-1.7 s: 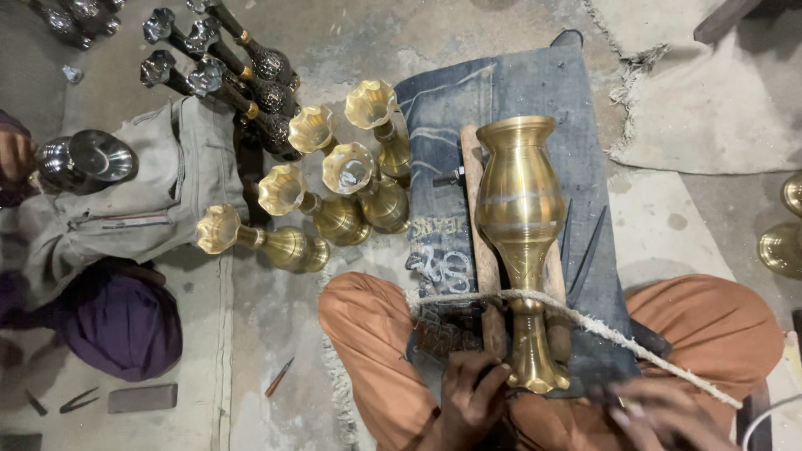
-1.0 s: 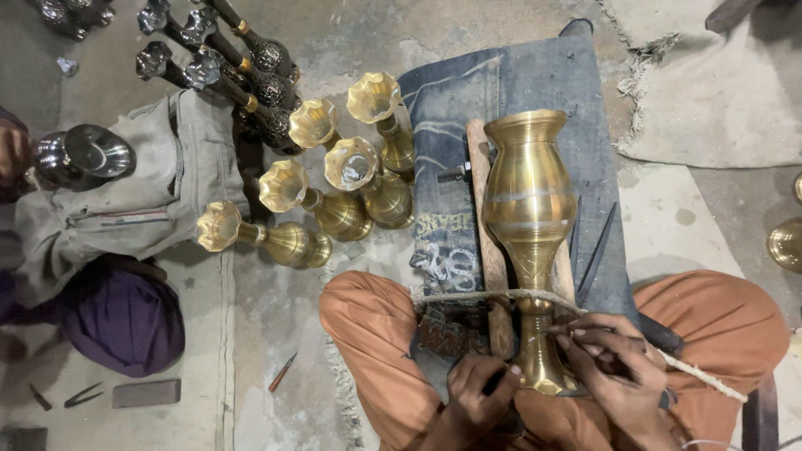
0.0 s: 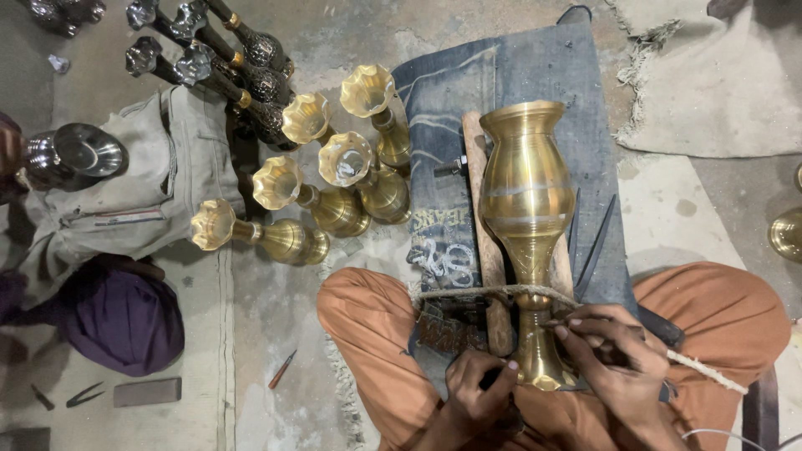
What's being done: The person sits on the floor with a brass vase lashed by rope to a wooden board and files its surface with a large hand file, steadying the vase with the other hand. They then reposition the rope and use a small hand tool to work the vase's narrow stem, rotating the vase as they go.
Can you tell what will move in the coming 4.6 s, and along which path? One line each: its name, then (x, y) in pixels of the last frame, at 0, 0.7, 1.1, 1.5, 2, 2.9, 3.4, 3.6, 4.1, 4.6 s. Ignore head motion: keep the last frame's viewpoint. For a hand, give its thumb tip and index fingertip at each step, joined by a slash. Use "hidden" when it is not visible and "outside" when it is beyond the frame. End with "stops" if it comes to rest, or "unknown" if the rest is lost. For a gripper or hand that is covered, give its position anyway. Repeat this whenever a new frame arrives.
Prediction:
small metal hand tool: (573, 327) (572, 331) (574, 329) (574, 337) (573, 334) (576, 347) (584, 375) (588, 388) (599, 428) (631, 414)
left hand: (509, 378)/(516, 364) (507, 377)/(514, 363) (508, 379)/(514, 364) (512, 384)/(514, 363) (507, 379)/(514, 363) (509, 378)/(515, 363) (509, 381)/(509, 366) (510, 387)/(506, 374) (536, 390)/(545, 391) (505, 388)/(505, 387)
right hand: (565, 333)/(577, 325) (563, 338)/(574, 329) (565, 339)/(573, 328) (562, 343)/(571, 332) (562, 342)/(573, 332) (564, 351)/(573, 342) (586, 415)/(578, 391) (572, 417)/(560, 388) (570, 419)/(558, 398) (600, 399)/(604, 387)

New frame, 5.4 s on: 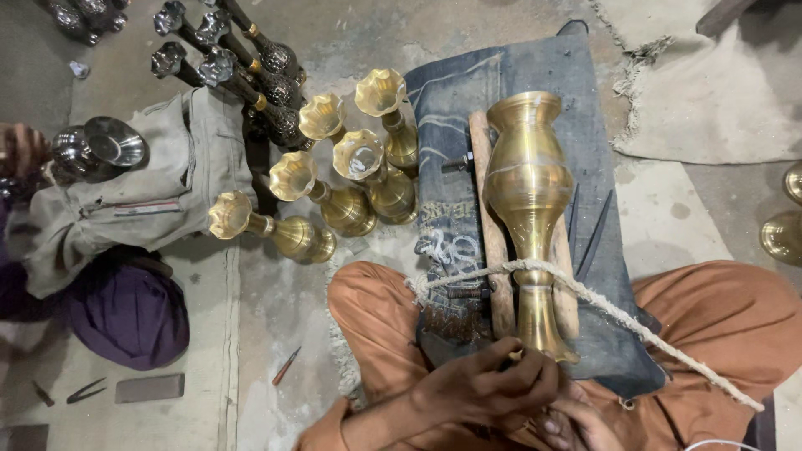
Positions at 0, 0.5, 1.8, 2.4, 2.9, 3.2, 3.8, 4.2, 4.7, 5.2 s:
small metal hand tool: hidden hidden (581, 306) (580, 302) (580, 302) (580, 306) (576, 315) (578, 319) (585, 321) (587, 378)
left hand: (542, 386)/(542, 372) (524, 369)/(524, 343) (510, 353)/(518, 340) (511, 353)/(517, 340) (513, 357)/(517, 341) (514, 356)/(517, 342) (513, 357)/(516, 341) (514, 357)/(516, 341) (509, 364)/(516, 344) (503, 382)/(494, 364)
right hand: (551, 398)/(537, 364) (585, 412)/(586, 373) (569, 314)/(576, 301) (567, 313)/(575, 300) (569, 311)/(574, 299) (566, 312)/(574, 301) (566, 322)/(570, 313) (566, 326)/(571, 314) (575, 331)/(582, 319) (568, 378)/(564, 358)

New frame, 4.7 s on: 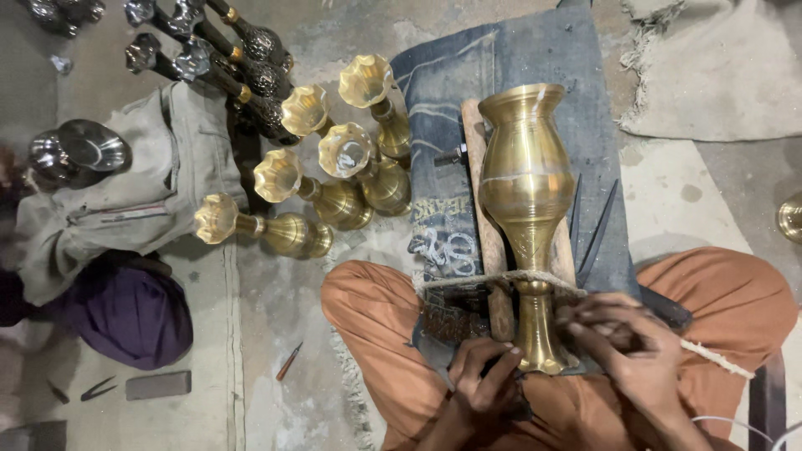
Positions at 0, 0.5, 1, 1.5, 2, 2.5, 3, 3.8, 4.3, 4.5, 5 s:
small metal hand tool: (589, 324) (591, 389) (587, 402) (612, 394) (634, 388) (615, 362) (598, 340) (604, 355) (608, 365) (609, 368) (576, 335)
left hand: (510, 369)/(515, 350) (503, 389)/(492, 371) (533, 385)/(546, 364) (544, 381)/(545, 361) (524, 372)/(562, 360) (490, 366)/(545, 345) (489, 361)/(546, 340) (511, 371)/(537, 354) (501, 371)/(534, 349) (492, 367)/(536, 345) (487, 364)/(534, 336)
right hand: (579, 335)/(586, 323) (571, 387)/(566, 368) (573, 391)/(562, 377) (574, 390)/(578, 371) (598, 392)/(603, 370) (593, 378)/(600, 355) (599, 354)/(613, 332) (576, 406)/(575, 385) (581, 397)/(600, 362) (614, 379)/(650, 324) (573, 345)/(588, 321)

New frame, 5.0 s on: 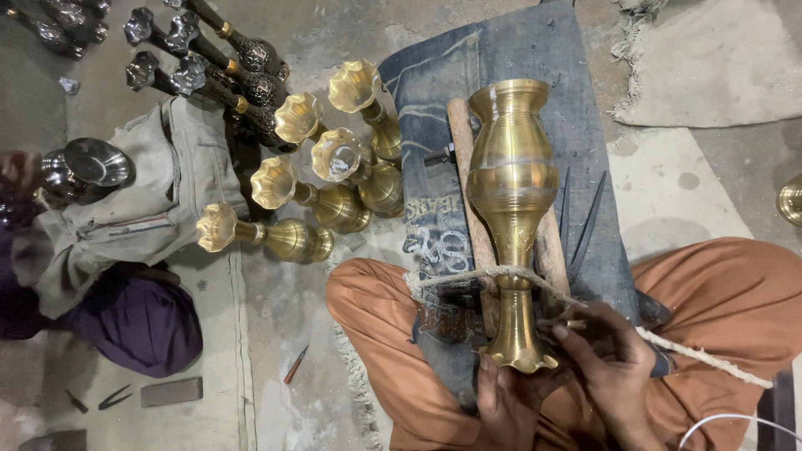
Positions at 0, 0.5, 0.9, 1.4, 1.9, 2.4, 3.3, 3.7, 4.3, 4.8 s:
small metal hand tool: (568, 324) (561, 323) (611, 319) (594, 334) hidden hidden (557, 328) (548, 332) (562, 337) (605, 319)
left hand: (481, 356)/(527, 327) (481, 356)/(524, 330) (535, 368)/(543, 343) (541, 371)/(529, 342) (506, 356)/(512, 343) (513, 356)/(509, 356) (511, 362)/(506, 348) (508, 359)/(501, 350) (505, 353)/(501, 338) (495, 386)/(494, 348)
right hand: (565, 334)/(579, 309) (560, 330)/(566, 321) (603, 323)/(615, 315) (594, 348)/(602, 339) (547, 414)/(522, 386) (597, 357)/(592, 325) (556, 342)/(555, 306) (541, 340)/(538, 316) (550, 334)/(550, 322) (599, 326)/(610, 316)

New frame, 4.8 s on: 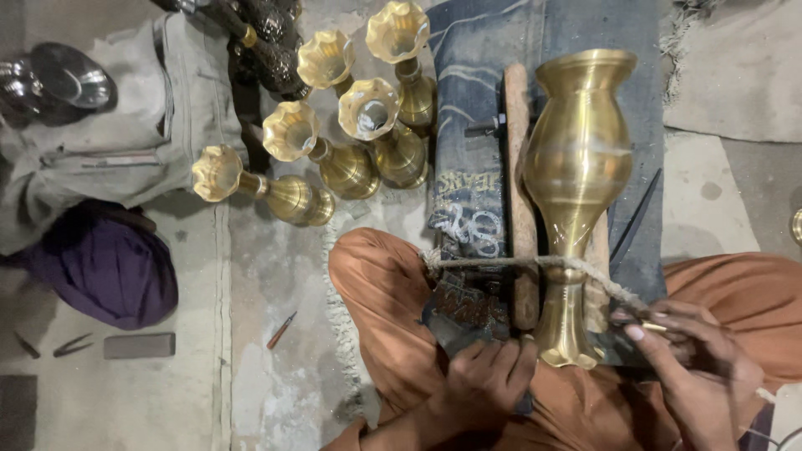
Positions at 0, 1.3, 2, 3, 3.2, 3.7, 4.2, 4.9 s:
small metal hand tool: (647, 326) (618, 308) (617, 307) (614, 308) (612, 310) (613, 309) (610, 313) (617, 324)
left hand: (526, 382)/(529, 343) (542, 349)/(548, 332) (539, 352)/(545, 334) (537, 351)/(542, 335) (535, 348)/(544, 335) (534, 346)/(542, 335) (534, 347)/(542, 336) (538, 352)/(543, 332)
right hand: (638, 331)/(653, 323) (606, 310)/(618, 300) (606, 311)/(619, 302) (606, 313)/(618, 304) (604, 315)/(616, 305) (605, 315)/(617, 303) (604, 318)/(614, 307) (605, 330)/(617, 318)

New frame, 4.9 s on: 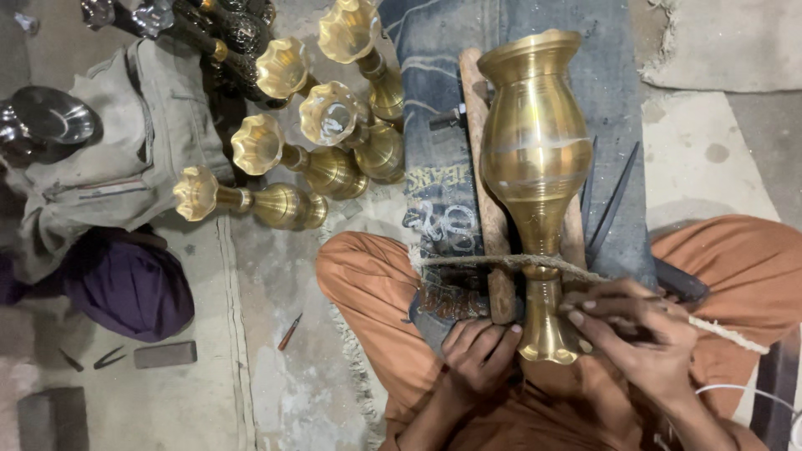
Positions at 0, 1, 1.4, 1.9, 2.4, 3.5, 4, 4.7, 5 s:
small metal hand tool: (591, 311) (581, 294) (574, 295) (576, 296) (575, 292) (577, 301) stops
left hand: (514, 344)/(516, 324) (527, 366)/(520, 344) (525, 360)/(525, 337) (528, 365)/(526, 339) (528, 360)/(531, 337) (531, 346)/(536, 332) (524, 343)/(533, 331) (510, 345)/(527, 329) (510, 344)/(525, 330)
right hand: (581, 317)/(591, 305) (572, 314)/(571, 291) (568, 310)/(566, 292) (567, 310)/(566, 296) (578, 314)/(572, 301) (587, 320)/(574, 297) (585, 322)/(575, 303) (580, 317)/(575, 299) (582, 309)/(577, 295)

